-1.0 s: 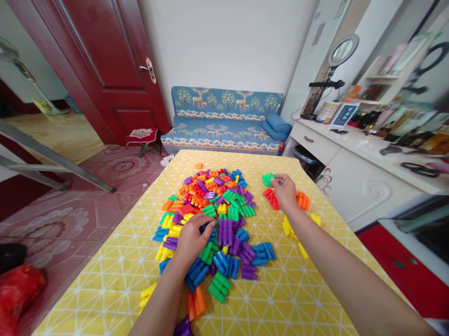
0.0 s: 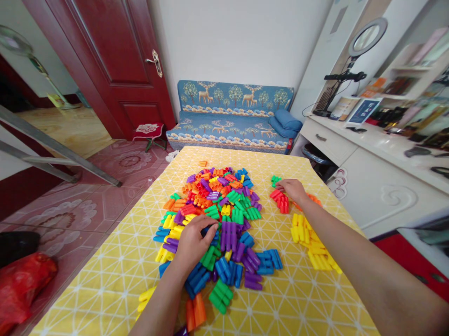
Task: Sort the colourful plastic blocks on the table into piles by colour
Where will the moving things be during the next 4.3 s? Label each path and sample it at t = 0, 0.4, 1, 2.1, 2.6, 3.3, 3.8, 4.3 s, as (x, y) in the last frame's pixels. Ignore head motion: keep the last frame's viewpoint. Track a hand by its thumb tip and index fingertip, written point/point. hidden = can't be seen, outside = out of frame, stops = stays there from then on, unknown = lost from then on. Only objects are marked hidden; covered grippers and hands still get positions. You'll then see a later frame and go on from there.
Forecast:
green plastic block: (233, 197) (233, 197) (233, 199) (273, 178) (225, 222) (294, 174) (282, 175) (284, 176)
purple plastic block: (224, 202) (224, 202) (224, 204) (264, 175) (206, 224) (212, 224) stops
left hand: (217, 225)/(220, 225) (217, 225)/(220, 225) (216, 225)/(219, 225) (216, 224)/(218, 219) (212, 224)/(213, 219) (215, 227)/(218, 217) stops
right hand: (279, 183)/(276, 186) (275, 183)/(272, 183) (234, 203)/(230, 189) (274, 176)/(275, 178) (227, 218)/(230, 215) (296, 176)/(297, 176) (281, 178)/(282, 178) (257, 194)/(255, 195)

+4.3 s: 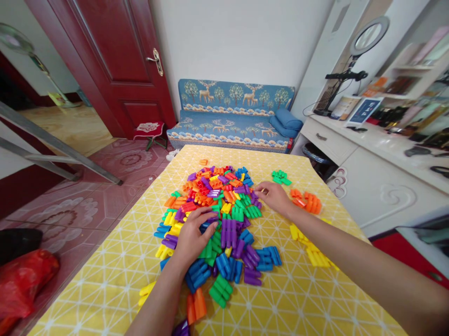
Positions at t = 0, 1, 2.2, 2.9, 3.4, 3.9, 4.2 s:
green plastic block: (240, 205) (244, 205) (284, 183) (287, 182) (287, 182) (287, 182) hidden
green plastic block: hidden hidden (250, 216) (250, 216) (249, 216) (286, 186) (286, 189)
left hand: (216, 222)/(219, 215) (220, 216)/(222, 208) (233, 206)/(232, 190) stops
right hand: (257, 192)/(255, 193) (242, 208)/(242, 209) (286, 181)/(285, 182) (263, 200)/(258, 198) (251, 225)/(244, 210) (295, 180)/(292, 177) (291, 186)/(291, 183)

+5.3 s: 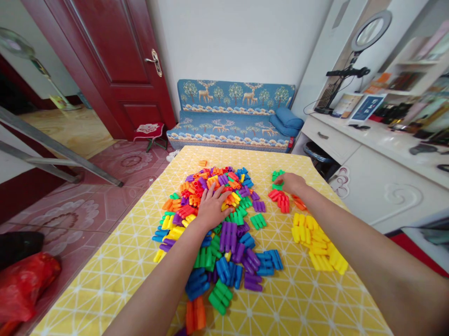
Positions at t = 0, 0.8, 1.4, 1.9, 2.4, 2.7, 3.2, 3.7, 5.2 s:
green plastic block: (279, 185) (268, 175) (268, 179) stops
right hand: (282, 188)/(276, 184) (267, 177)/(268, 175) (259, 189)/(259, 190) (249, 206)/(252, 195) (241, 212)/(242, 200) (230, 219)/(227, 205) (263, 239)/(261, 225) (219, 247)/(222, 224) (230, 200)/(228, 187)

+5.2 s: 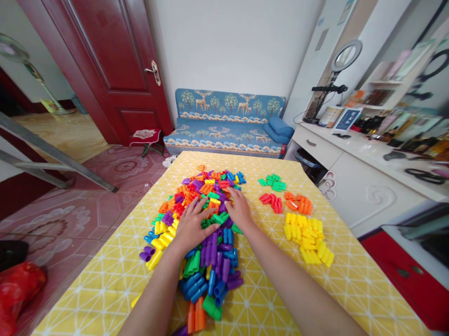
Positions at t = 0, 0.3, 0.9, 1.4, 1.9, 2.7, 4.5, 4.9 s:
red plastic block: hidden (231, 198) (233, 198) (265, 207) (268, 205) stops
red plastic block: hidden hidden hidden (228, 186) (228, 186) (228, 186) (271, 189) (272, 189)
right hand: (227, 201)/(226, 189) (233, 200)/(229, 196) (235, 199)/(230, 195) (266, 208)/(267, 210) (269, 203)/(273, 205) (242, 203)/(235, 193) (277, 190)/(271, 187) (273, 192)/(268, 188)

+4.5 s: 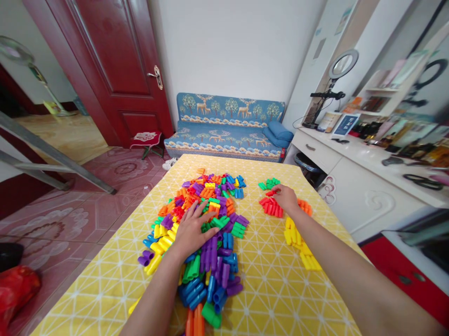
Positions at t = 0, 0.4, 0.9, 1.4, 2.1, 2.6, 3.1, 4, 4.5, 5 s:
orange plastic block: (230, 209) (230, 209) (230, 209) (230, 209) (228, 206) (221, 224) (223, 224) (233, 219) (257, 203) (281, 201)
green plastic block: hidden hidden (226, 195) (226, 195) (224, 197) (214, 221) (213, 225) (204, 222) stops
right hand: (276, 194)/(271, 191) (273, 196)/(268, 192) (273, 196)/(267, 193) (250, 191)/(248, 191) (226, 210)/(227, 198) (220, 230)/(219, 219) (222, 228)/(224, 216) (237, 220)/(238, 212) (257, 205)/(262, 201) unknown

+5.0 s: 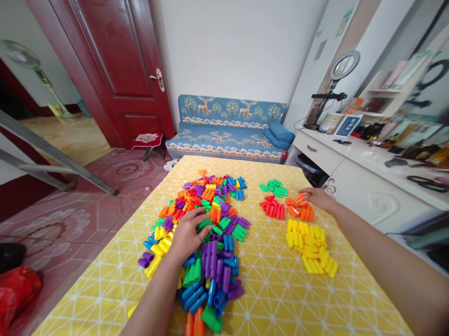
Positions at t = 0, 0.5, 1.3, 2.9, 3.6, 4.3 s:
orange plastic block: (282, 203) (298, 202) stops
yellow plastic block: (215, 204) (215, 204) (216, 202) (325, 237) (335, 257) (335, 257)

